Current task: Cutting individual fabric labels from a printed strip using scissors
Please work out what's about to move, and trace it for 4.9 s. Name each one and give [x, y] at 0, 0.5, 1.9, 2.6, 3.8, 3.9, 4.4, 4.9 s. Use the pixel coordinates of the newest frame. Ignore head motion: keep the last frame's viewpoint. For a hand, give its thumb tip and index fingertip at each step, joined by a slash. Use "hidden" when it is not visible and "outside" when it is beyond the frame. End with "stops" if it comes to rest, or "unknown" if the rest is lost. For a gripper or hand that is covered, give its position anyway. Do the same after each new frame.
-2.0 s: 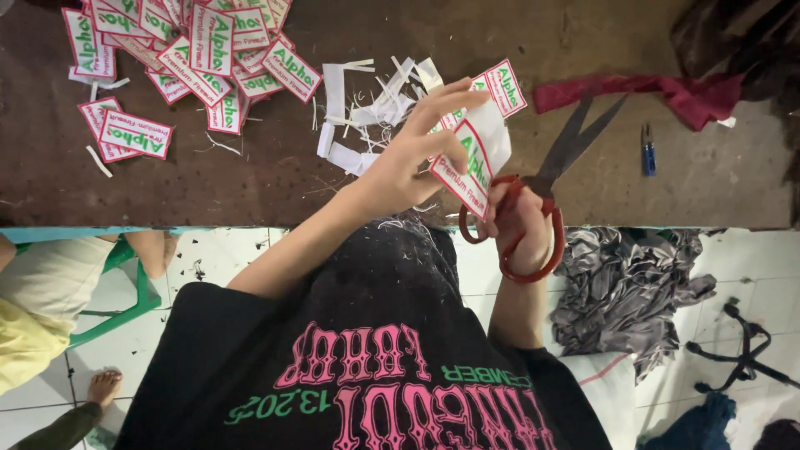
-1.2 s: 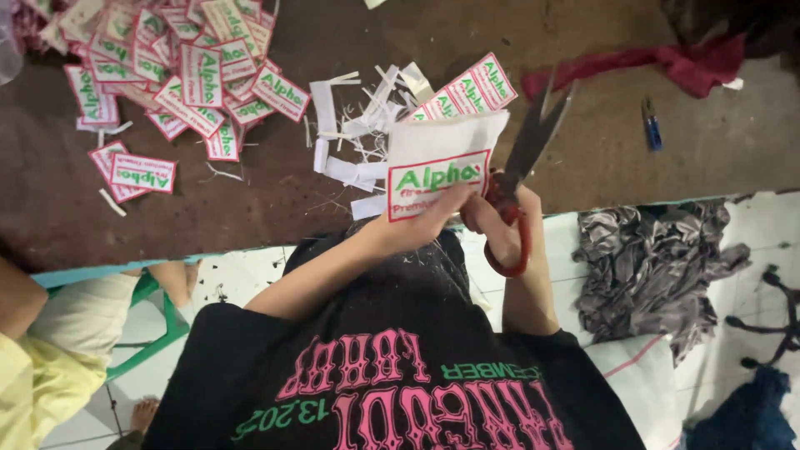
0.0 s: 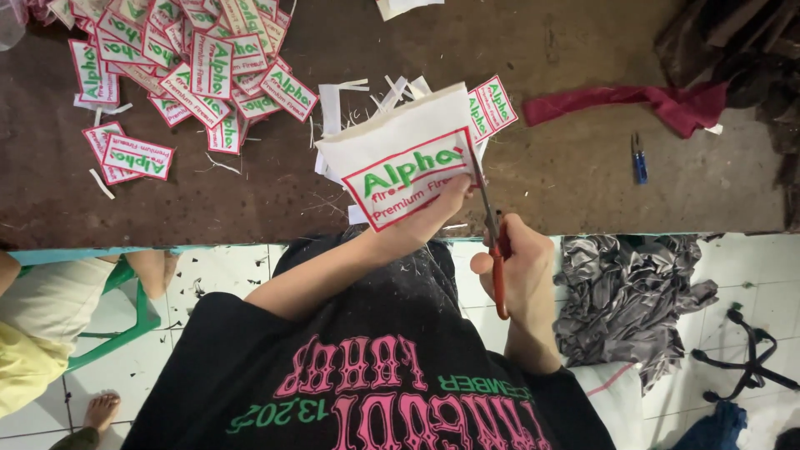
red-handled scissors: [492, 228] [486, 227] [477, 204] [485, 225] [481, 227] [481, 227] [477, 225] [474, 217]
Alpha fabric label: [411, 179] [411, 178] [411, 161] [407, 154] [398, 159] [400, 159] [403, 166] [400, 155]
white fabric offcut: [395, 124] [402, 122] [420, 102] [460, 120] [456, 133] [459, 136] [461, 145] [457, 134]
left hand: [478, 190]/[484, 177] [460, 173]/[462, 200] [437, 168]/[446, 147] [446, 177]/[442, 188] [439, 183]/[439, 190] [442, 184]/[440, 191] [442, 193]/[440, 197] [429, 172]/[432, 145]
right hand: [473, 274]/[494, 247] [464, 270]/[487, 241] [471, 242]/[457, 230] [494, 264]/[465, 243] [463, 278]/[495, 248] [463, 278]/[493, 244] [458, 273]/[491, 245] [450, 260]/[485, 238]

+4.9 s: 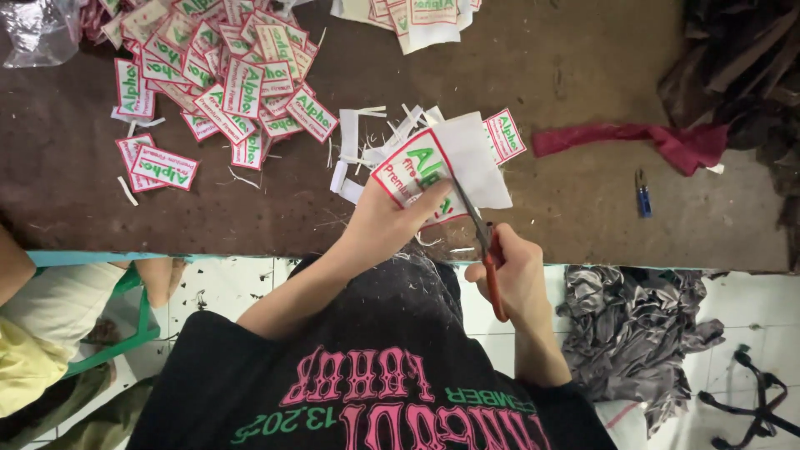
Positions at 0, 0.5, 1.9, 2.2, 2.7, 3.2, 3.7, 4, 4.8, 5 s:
red-handled scissors: [485, 240] [481, 238] [474, 247] [474, 246] [469, 247] [465, 244] [468, 229] [467, 227] [475, 229] [474, 226]
Alpha fabric label: [421, 177] [425, 182] [433, 215] [433, 213] [428, 213] [423, 215] [430, 215] [430, 212] [414, 203] [399, 193]
white fabric offcut: [475, 161] [480, 172] [484, 196] [485, 199] [479, 195] [473, 198] [479, 190] [478, 185] [468, 162] [486, 167]
left hand: [447, 195]/[452, 170] [454, 202]/[459, 177] [458, 206]/[460, 189] [451, 199]/[453, 188] [437, 187]/[433, 190] [438, 193]/[431, 191] [447, 195]/[440, 192] [447, 193]/[443, 188] [427, 178]/[430, 182] [412, 169]/[416, 173]
right hand: [462, 280]/[495, 261] [464, 279]/[486, 254] [456, 281]/[479, 257] [453, 281]/[479, 255] [451, 282]/[474, 256] [434, 266]/[463, 251] [449, 260]/[470, 250] [447, 268]/[446, 249] [501, 255]/[447, 253] [503, 259]/[450, 254]

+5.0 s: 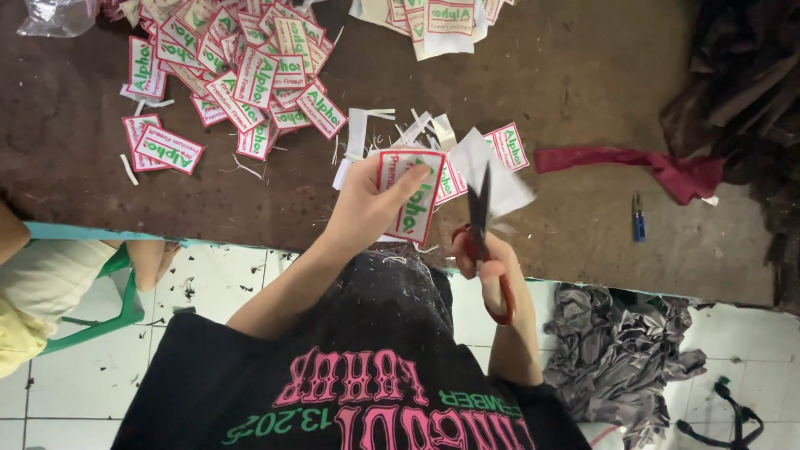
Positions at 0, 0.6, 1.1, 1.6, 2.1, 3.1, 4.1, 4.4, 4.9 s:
red-handled scissors: [478, 233] [456, 250] [452, 228] [477, 220] [528, 249] [533, 253] [526, 253] [525, 250] [517, 252]
Alpha fabric label: [408, 194] [405, 185] [420, 195] [417, 192] [434, 199] [440, 215] [435, 216] [429, 219] [426, 222]
white fabric offcut: [495, 175] [467, 254] stops
left hand: [423, 171]/[425, 176] [414, 158]/[418, 157] [428, 174]/[432, 172] [429, 172]/[435, 168] [449, 203]/[473, 187] [446, 223]/[463, 221] [445, 228]/[462, 227] [448, 226]/[460, 221] [434, 224]/[453, 226]
right hand: [505, 266]/[451, 259] [479, 274]/[439, 277] [456, 247]/[427, 247] [487, 249]/[450, 252] [486, 288]/[547, 252] [498, 302]/[570, 256] [493, 301]/[558, 258] [493, 300]/[565, 271] [487, 303]/[547, 253]

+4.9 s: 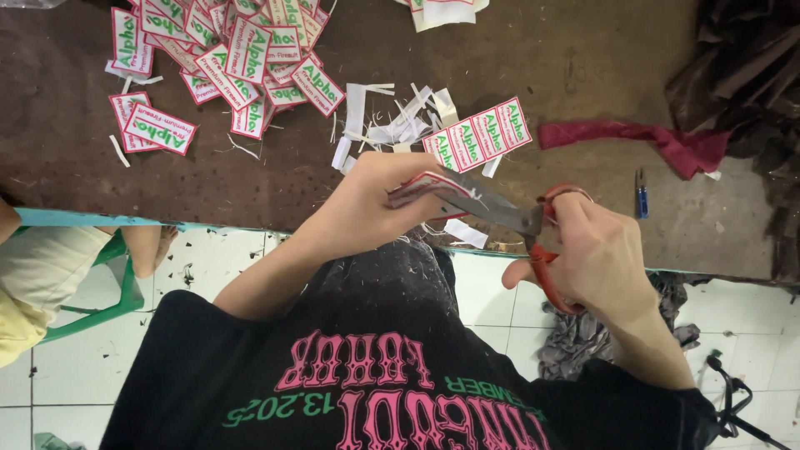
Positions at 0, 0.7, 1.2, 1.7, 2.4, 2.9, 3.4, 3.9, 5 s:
red-handled scissors: [528, 224] [522, 222] [513, 222] [527, 222] [494, 196] [451, 206] [467, 213] [462, 221] [486, 229]
Alpha fabric label: [432, 195] [430, 203] [435, 213] [439, 210] [451, 203] [318, 99] [289, 79] stops
strip of Alpha labels: [478, 138] [478, 138] [478, 138] [478, 138] [478, 138] [478, 138] [483, 122] [499, 126] [478, 76]
Alpha fabric label: hidden hidden hidden hidden hidden hidden [442, 149] [470, 149] [426, 90]
left hand: [445, 193]/[466, 194] [441, 187]/[449, 190] [446, 196]/[453, 199] [448, 191]/[459, 188] [376, 116]/[395, 130] [303, 75]/[304, 67] [439, 162]/[420, 153] [456, 165]/[447, 162] [425, 96]/[434, 80]
right hand: [496, 276]/[558, 224] [488, 260]/[556, 234] [477, 276]/[541, 237] [511, 271]/[524, 236] [449, 200]/[448, 191] [441, 210]/[440, 229] [478, 199]/[451, 235] [455, 209]/[454, 240] [504, 234]/[464, 253]

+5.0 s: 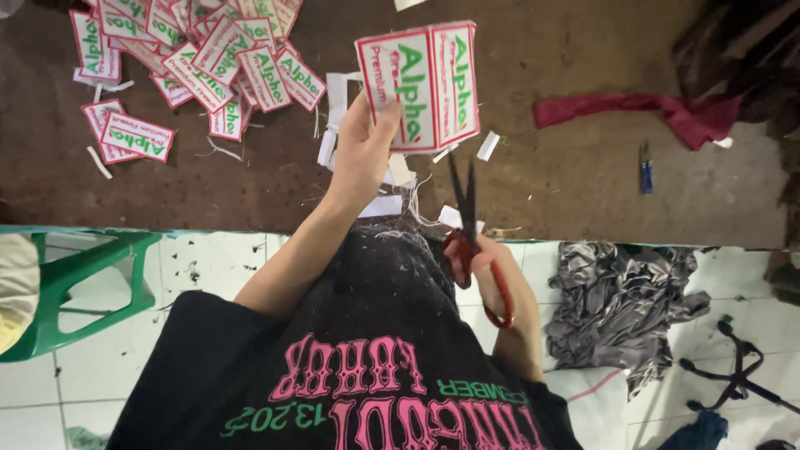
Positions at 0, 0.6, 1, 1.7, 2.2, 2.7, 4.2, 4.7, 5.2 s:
red-handled scissors: [469, 240] [462, 240] [460, 223] [450, 215] [451, 215] [449, 215] [448, 204] stops
strip of Alpha labels: [444, 85] [445, 86] [452, 109] [432, 102] [443, 115] [464, 137] [473, 149] [479, 151] [481, 159]
Alpha fabric label: [398, 93] [384, 93] [405, 112] [398, 111] [407, 130] [412, 149] [416, 169] [416, 171] [420, 177]
left hand: [396, 100]/[406, 80] [388, 107]/[392, 79] [399, 129]/[407, 100] [397, 129]/[414, 102] [419, 126]/[427, 105] [433, 132]/[437, 118] [437, 134]/[422, 141] [444, 139]/[429, 145] [443, 147]/[428, 151]
right hand: [485, 248]/[449, 263] [472, 250]/[442, 263] [478, 244]/[435, 244] [464, 236]/[432, 242] [458, 240]/[435, 244] [462, 243]/[432, 245] [450, 231]/[427, 233] [445, 222]/[425, 227] [444, 215]/[417, 226]

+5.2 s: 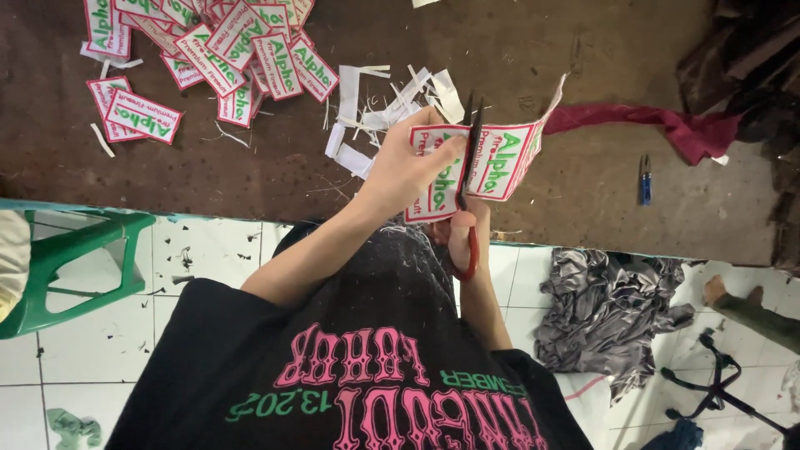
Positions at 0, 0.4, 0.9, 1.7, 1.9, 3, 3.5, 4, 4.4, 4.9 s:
red-handled scissors: [462, 198] [465, 197] [469, 191] [462, 191] [478, 190] [485, 204] [482, 202] [477, 198] [475, 196] [471, 192]
strip of Alpha labels: [508, 157] [505, 163] [488, 166] stops
Alpha fabric label: [438, 174] [439, 176] [419, 134] [391, 126] [380, 127] [401, 135] [398, 135] [401, 143] [407, 141] [411, 157]
left hand: [463, 145]/[447, 148] [464, 149]/[447, 154] [406, 97]/[426, 109] [433, 128]/[455, 119] [405, 116]/[436, 107] [465, 151]/[466, 162] [466, 156]/[461, 160] [460, 167]/[458, 177] [459, 156]/[461, 160] [453, 157]/[458, 167]
right hand: [463, 211]/[431, 222] [480, 208]/[433, 212] [459, 200]/[430, 208] [438, 218]/[452, 221] [440, 218]/[490, 199] [456, 245]/[490, 208] [457, 239]/[487, 214] [455, 240]/[477, 217] [451, 237]/[476, 214] [448, 234]/[468, 208]

